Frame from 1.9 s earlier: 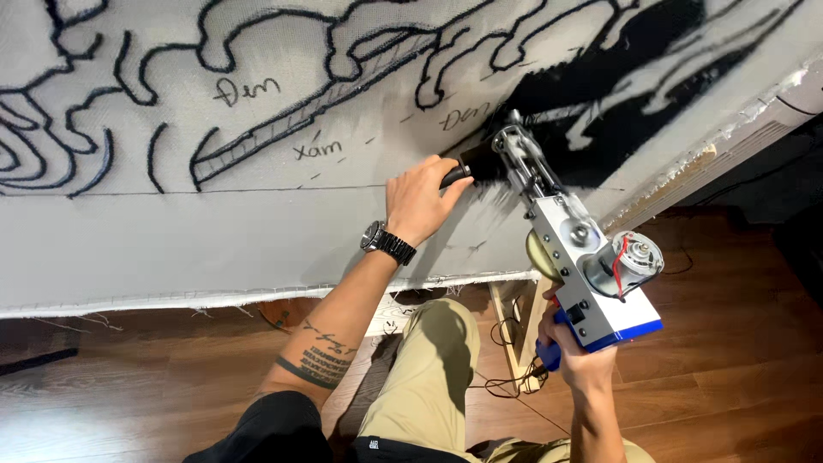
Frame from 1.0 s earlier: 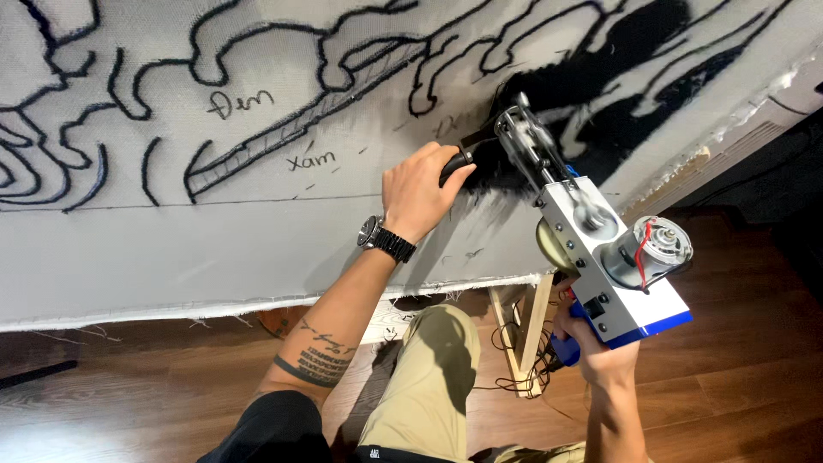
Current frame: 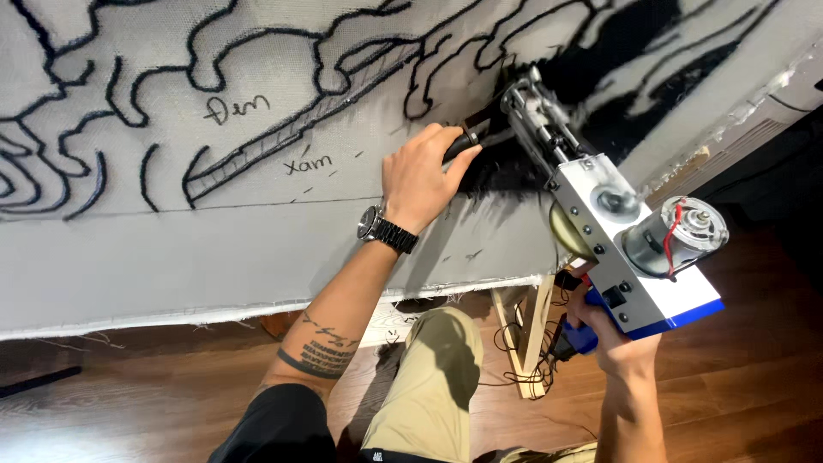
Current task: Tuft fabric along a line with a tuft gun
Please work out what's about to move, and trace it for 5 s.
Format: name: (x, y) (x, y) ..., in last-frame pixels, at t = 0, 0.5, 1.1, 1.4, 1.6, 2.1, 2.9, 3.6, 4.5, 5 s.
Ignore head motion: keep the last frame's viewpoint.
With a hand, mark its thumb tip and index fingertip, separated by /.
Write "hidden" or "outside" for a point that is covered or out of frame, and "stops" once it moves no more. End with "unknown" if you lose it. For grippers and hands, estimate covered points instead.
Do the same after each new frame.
silver and blue tufting gun: (608, 216) (632, 245) (705, 317) (709, 318) (698, 334) (690, 355) (665, 342) (592, 312) (579, 292) (562, 261)
left hand: (476, 147)/(460, 135) (509, 183)/(491, 184) (581, 259)/(599, 250) (587, 266)/(600, 271) (562, 285)/(568, 290) (558, 315)/(553, 307) (524, 302)/(519, 292) (482, 239)/(435, 244) (477, 228)/(429, 229) (470, 200)/(428, 205)
right hand: (577, 296)/(569, 310) (613, 337)/(611, 316) (679, 417)/(668, 393) (690, 420)/(679, 388) (688, 434)/(673, 413) (689, 460)/(671, 396) (661, 443)/(637, 402) (566, 392)/(566, 372) (561, 379)/(558, 349) (538, 346)/(548, 321)

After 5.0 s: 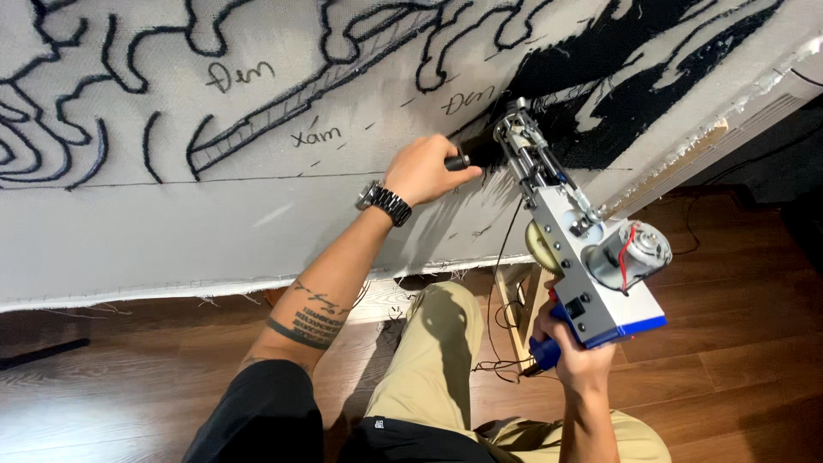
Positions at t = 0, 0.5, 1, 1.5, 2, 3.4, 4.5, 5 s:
silver and blue tufting gun: (575, 233) (568, 233) (575, 227) (588, 213) (597, 202) (651, 258) (702, 315) (710, 347)
left hand: (482, 171)/(439, 176) (475, 160)/(439, 173) (465, 155)/(438, 171) (471, 142)/(441, 158) (477, 129)/(449, 148) (555, 204)/(549, 192) (592, 271)/(592, 271) (580, 290)/(571, 281)
right hand: (547, 317)/(557, 292) (544, 308)/(542, 290) (544, 311)/(539, 291) (550, 301)/(546, 281) (561, 290)/(555, 276) (617, 352)/(626, 322) (679, 418)/(661, 369) (691, 441)/(671, 393)

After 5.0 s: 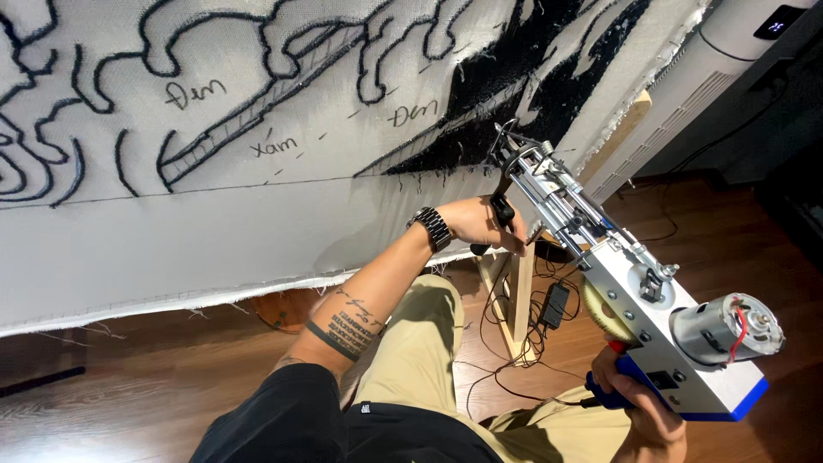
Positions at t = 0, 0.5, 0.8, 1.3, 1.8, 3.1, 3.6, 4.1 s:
silver and blue tufting gun: (633, 289) (609, 278) (600, 274) (593, 267) (600, 268) (597, 270) (583, 264) (561, 272)
left hand: (524, 254)/(519, 248) (501, 247)/(512, 250) (495, 248)/(489, 248) (482, 239)/(492, 217) (448, 139)/(461, 132) (446, 148)/(453, 145) (453, 211)/(443, 203) (429, 225)/(421, 219)
right hand: (620, 374)/(605, 337) (604, 365)/(585, 328) (594, 361)/(575, 325) (591, 357)/(569, 319) (599, 357)/(577, 320) (600, 360)/(575, 322) (578, 356)/(560, 322) (546, 359)/(536, 325)

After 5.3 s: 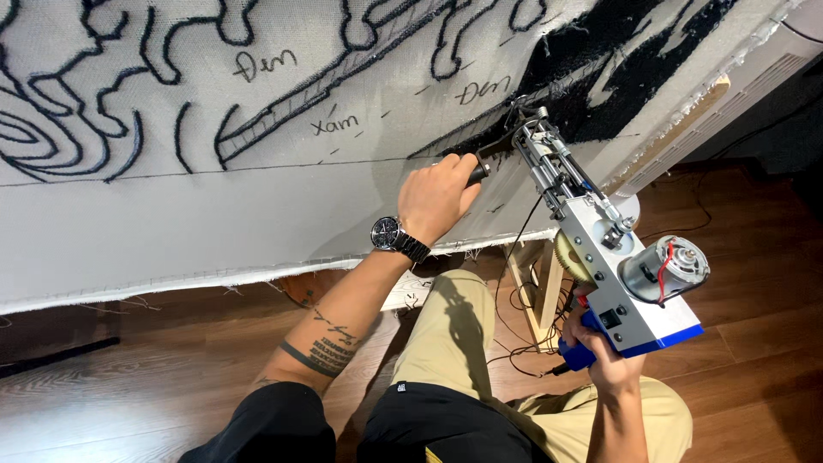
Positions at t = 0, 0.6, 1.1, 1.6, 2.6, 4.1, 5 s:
silver and blue tufting gun: (603, 242) (599, 236) (583, 208) (571, 205) (586, 188) (611, 160) (626, 207)
left hand: (477, 186)/(465, 175) (475, 179)/(465, 165) (466, 157)/(462, 145) (459, 142)/(457, 128) (461, 134)/(461, 117) (468, 106)/(471, 80) (498, 141)/(482, 148)
right hand: (583, 326)/(580, 298) (578, 320)/(581, 294) (551, 290)/(551, 282) (541, 278)/(543, 296) (556, 275)/(552, 259) (575, 255)/(570, 237) (591, 288)/(601, 271)

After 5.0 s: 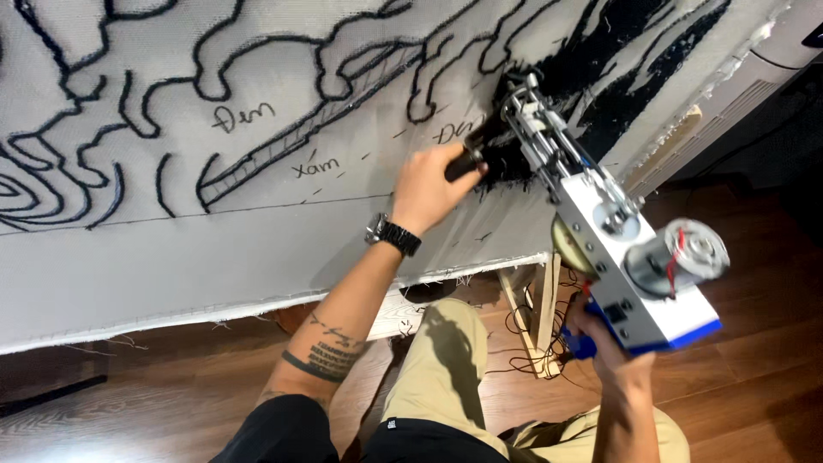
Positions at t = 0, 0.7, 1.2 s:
silver and blue tufting gun: (608, 229) (668, 280) (655, 285)
left hand: (481, 167)/(466, 174) (576, 231)/(580, 239) (557, 250)/(560, 252)
right hand: (579, 310)/(589, 293) (656, 364)/(648, 375) (646, 379)/(638, 363)

